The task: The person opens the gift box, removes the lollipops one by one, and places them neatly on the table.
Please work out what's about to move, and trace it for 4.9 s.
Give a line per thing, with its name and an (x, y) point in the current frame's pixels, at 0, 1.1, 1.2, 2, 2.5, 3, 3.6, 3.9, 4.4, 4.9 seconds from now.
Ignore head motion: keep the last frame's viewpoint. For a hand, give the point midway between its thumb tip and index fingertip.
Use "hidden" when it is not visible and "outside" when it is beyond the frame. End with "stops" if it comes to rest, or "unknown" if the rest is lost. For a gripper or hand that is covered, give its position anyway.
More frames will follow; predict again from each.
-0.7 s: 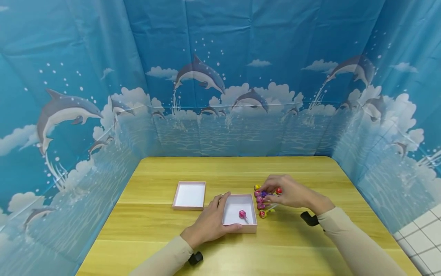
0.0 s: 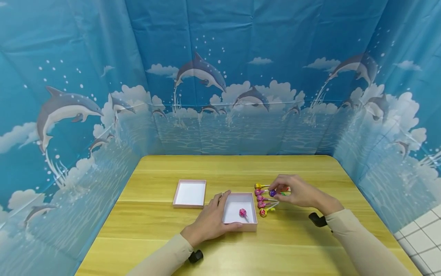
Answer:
purple lollipop: (274, 193) (284, 199) (285, 199) (285, 203) (284, 203) (285, 202) (284, 202) hidden hidden hidden
right hand: (277, 195) (289, 200) (289, 200) (289, 204) (288, 204) (289, 203) (288, 200) (284, 199) (271, 200) (255, 205)

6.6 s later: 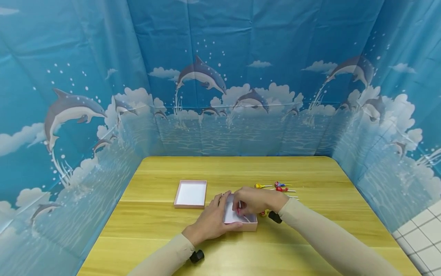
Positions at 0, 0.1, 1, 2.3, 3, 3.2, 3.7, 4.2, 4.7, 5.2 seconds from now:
pink lollipop: (239, 212) (239, 211) (240, 207) (246, 197) (257, 198) (261, 199) (271, 201) (277, 203) (283, 205) (286, 206)
right hand: (243, 213) (243, 212) (244, 209) (250, 199) (261, 200) (264, 199) (272, 200) (281, 203) (286, 205) (289, 206)

